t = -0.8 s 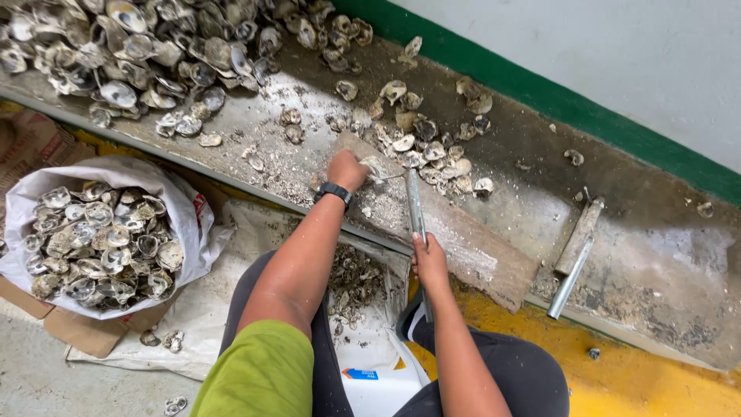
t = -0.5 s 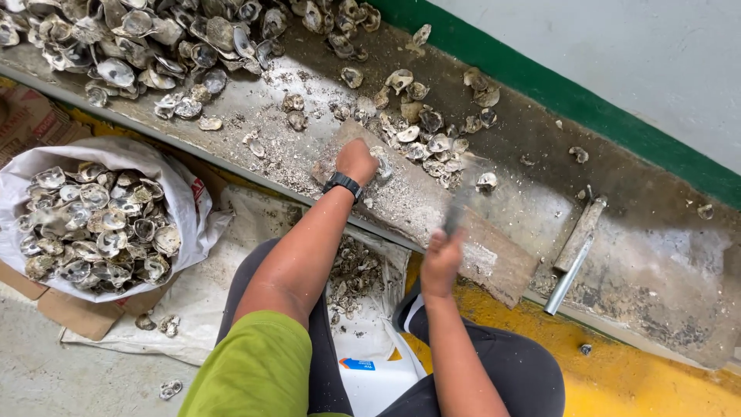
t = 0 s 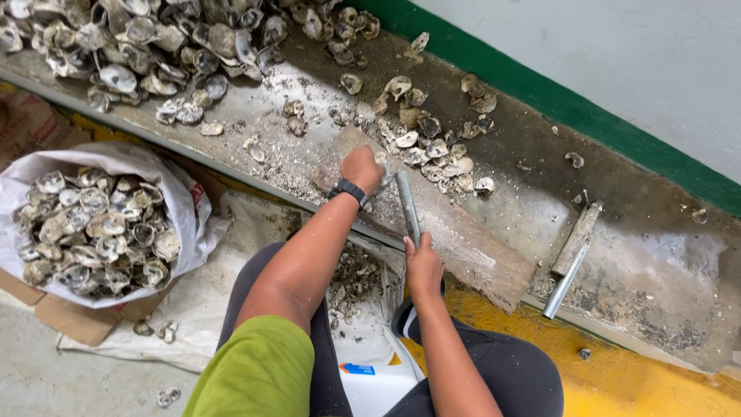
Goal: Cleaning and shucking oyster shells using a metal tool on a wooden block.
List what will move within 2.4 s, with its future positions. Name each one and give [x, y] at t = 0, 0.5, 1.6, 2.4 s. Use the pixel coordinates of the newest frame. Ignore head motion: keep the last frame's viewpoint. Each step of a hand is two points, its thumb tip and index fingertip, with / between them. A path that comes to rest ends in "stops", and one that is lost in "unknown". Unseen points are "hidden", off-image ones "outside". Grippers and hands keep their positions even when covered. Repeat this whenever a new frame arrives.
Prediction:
gray metal pipe: [411, 220] [416, 220] [412, 210] [451, 218]
right hand: [407, 238]/[422, 240] [411, 239]/[423, 244] [410, 231]/[422, 233] [434, 239]/[436, 236]

